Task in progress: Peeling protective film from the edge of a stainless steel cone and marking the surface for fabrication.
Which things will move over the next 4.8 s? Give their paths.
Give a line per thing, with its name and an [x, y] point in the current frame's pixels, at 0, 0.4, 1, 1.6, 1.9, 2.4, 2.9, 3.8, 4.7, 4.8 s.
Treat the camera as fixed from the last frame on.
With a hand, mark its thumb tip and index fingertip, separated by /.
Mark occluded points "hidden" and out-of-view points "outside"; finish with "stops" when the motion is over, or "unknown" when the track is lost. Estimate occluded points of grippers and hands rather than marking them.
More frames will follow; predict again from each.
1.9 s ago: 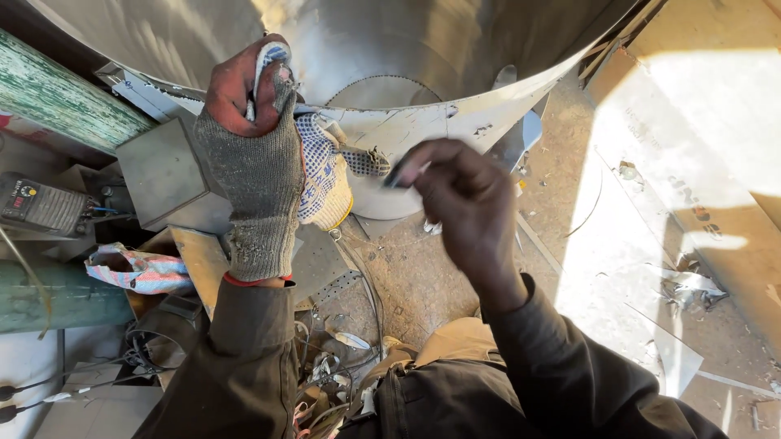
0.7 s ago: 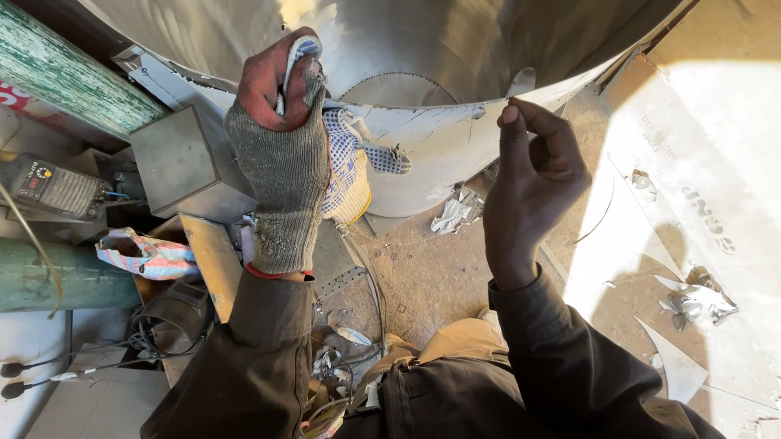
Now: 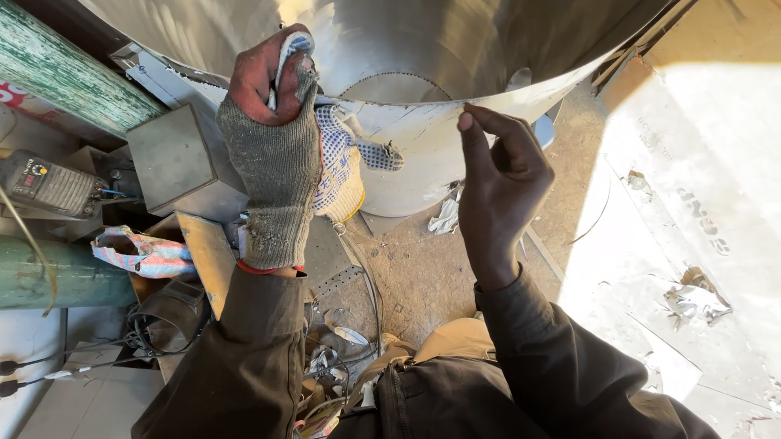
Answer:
white work glove with blue dots: [338, 165] [341, 165] [338, 169] [336, 171] [331, 166] [305, 177] [291, 162] [109, 104] [63, 114] [70, 109]
small dark metal blade: hidden hidden hidden hidden hidden hidden hidden hidden [247, 158] [217, 126]
left hand: [293, 57]/[299, 33] [296, 57]/[299, 34] [297, 62]/[293, 33] [290, 59]/[291, 33] [285, 61]/[283, 35] [272, 71]/[270, 44] [263, 53]/[256, 29] outside outside outside
right hand: [474, 115]/[474, 109] [482, 113]/[485, 105] [475, 116]/[476, 109] [492, 120]/[492, 116] [469, 118]/[472, 125] [454, 143]/[457, 151] [435, 133]/[440, 129] [235, 119]/[244, 147] [246, 152]/[255, 149] [204, 132]/[219, 137]

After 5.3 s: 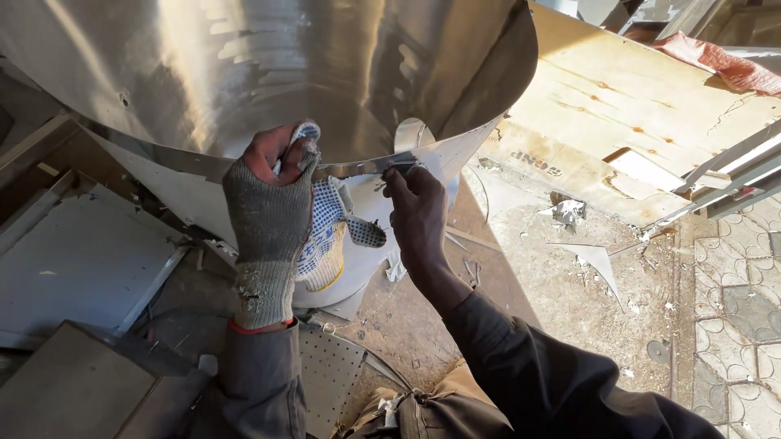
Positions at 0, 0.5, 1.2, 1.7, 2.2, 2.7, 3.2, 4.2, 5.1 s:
white work glove with blue dots: [325, 232] [312, 242] [286, 252] [279, 256] [290, 245] [296, 239] [301, 246] [318, 237] [336, 222]
small dark metal blade: [402, 165] [398, 168] [384, 199] [438, 166] [433, 147] [443, 140] [463, 172] [477, 190] [567, 147]
left hand: [302, 133]/[297, 123] [297, 142]/[291, 129] [285, 146]/[281, 136] [295, 165]/[300, 150] [300, 164]/[304, 152] [301, 155]/[305, 148] [303, 144]/[307, 141] [300, 129]/[300, 130] [315, 136]/[313, 127]
right hand: [387, 170]/[386, 186] [382, 167]/[377, 187] [363, 217]/[360, 198] [428, 169]/[425, 164] [433, 146]/[434, 154] [439, 146]/[440, 151] [450, 171]/[441, 178] [472, 190]/[479, 187] [555, 153]/[551, 158]

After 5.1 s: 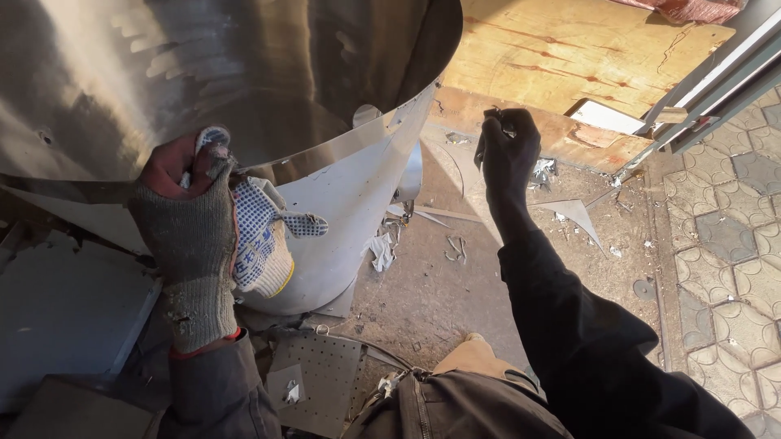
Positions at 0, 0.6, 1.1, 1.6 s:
white work glove with blue dots: [260, 234] [351, 204] [361, 204] [351, 211]
small dark metal blade: [493, 116] [398, 127] [461, 106] [404, 128]
left hand: [215, 149]/[213, 139] [296, 121]/[291, 118] [301, 126]/[298, 119] [300, 136]/[305, 133]
right hand: [483, 124]/[480, 130] [406, 133]/[410, 135] [465, 123]/[461, 122] [410, 133]/[416, 130]

